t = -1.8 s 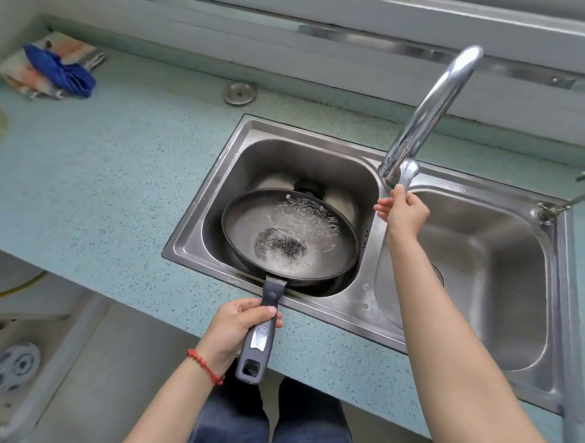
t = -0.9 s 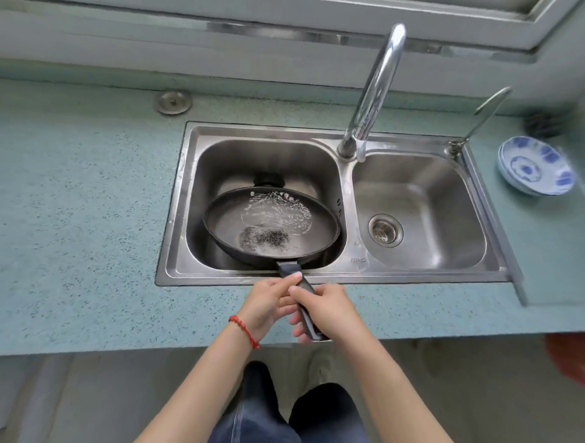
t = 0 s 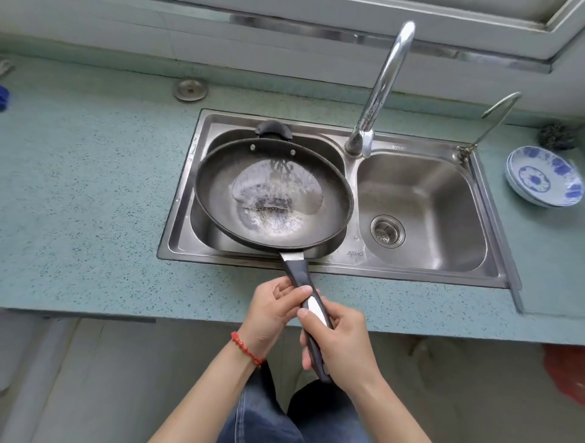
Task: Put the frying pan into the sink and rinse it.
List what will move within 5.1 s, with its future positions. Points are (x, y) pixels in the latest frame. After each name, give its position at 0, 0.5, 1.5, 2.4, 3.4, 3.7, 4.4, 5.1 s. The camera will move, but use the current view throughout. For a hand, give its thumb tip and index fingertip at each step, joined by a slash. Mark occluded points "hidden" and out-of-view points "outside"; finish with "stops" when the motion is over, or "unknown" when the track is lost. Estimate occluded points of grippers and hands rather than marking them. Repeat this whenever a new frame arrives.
black frying pan: (273, 196) (271, 165) (247, 113) (268, 137) (282, 170) (279, 169) (252, 121) (221, 142)
left hand: (310, 290)/(313, 289) (317, 273)/(326, 271) (317, 257)/(312, 259) (314, 260)/(308, 260) (311, 265)/(306, 264) (311, 264)/(305, 264) (310, 243)/(308, 250) (298, 250)/(307, 250)
right hand: (299, 309)/(299, 323) (303, 320)/(311, 329) (306, 295)/(303, 294) (315, 302)/(303, 310) (305, 307)/(296, 324) (305, 306)/(297, 320) (307, 294)/(304, 300) (288, 309)/(295, 302)

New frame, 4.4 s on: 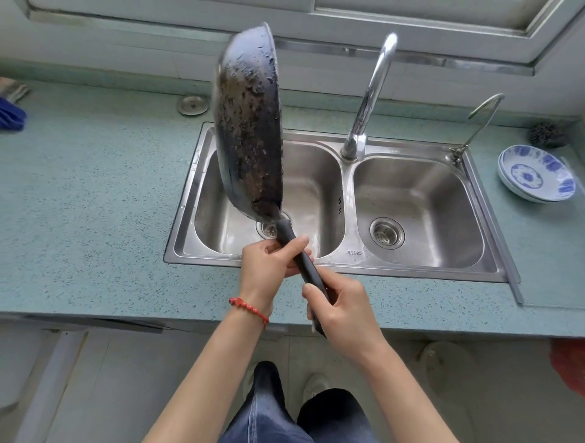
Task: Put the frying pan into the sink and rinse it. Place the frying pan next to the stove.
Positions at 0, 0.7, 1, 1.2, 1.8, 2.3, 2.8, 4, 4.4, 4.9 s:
black frying pan: (249, 126) (221, 146) (225, 154) (223, 156) (205, 171) (155, 259) outside hidden hidden hidden
left hand: (307, 237)/(305, 245) (295, 244)/(305, 245) (285, 243)/(298, 242) (281, 246)/(294, 244) (275, 256)/(280, 265) (261, 312)/(274, 323) outside unknown
right hand: (305, 284)/(303, 291) (287, 299)/(294, 293) (276, 294)/(290, 297) (269, 298)/(283, 301) (275, 294)/(278, 312) (285, 361)/(297, 383) outside unknown

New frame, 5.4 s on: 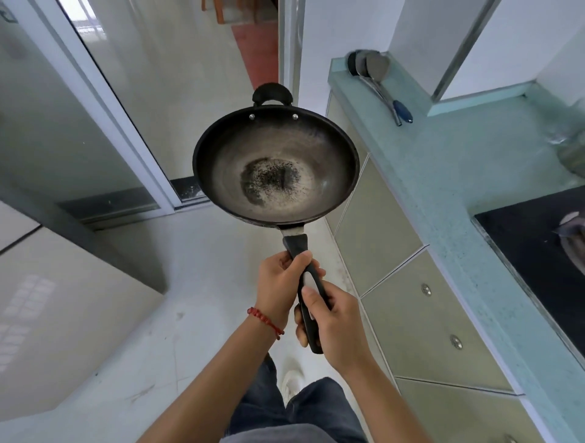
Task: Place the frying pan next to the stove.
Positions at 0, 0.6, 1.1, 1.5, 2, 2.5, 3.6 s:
black frying pan: (276, 167) (335, 77) (427, 90) (486, 93) (507, 94) (515, 99) (515, 100)
left hand: (308, 252)/(317, 266) (328, 156)/(330, 163) (396, 163)/(393, 166) (451, 160)/(452, 163) (469, 154)/(472, 154) (475, 154)/(476, 156) (490, 158)/(475, 168)
right hand: (302, 284)/(297, 303) (315, 166)/(307, 176) (378, 165)/(369, 167) (440, 160)/(433, 161) (462, 148)/(457, 146) (463, 154)/(457, 152) (479, 164)/(471, 165)

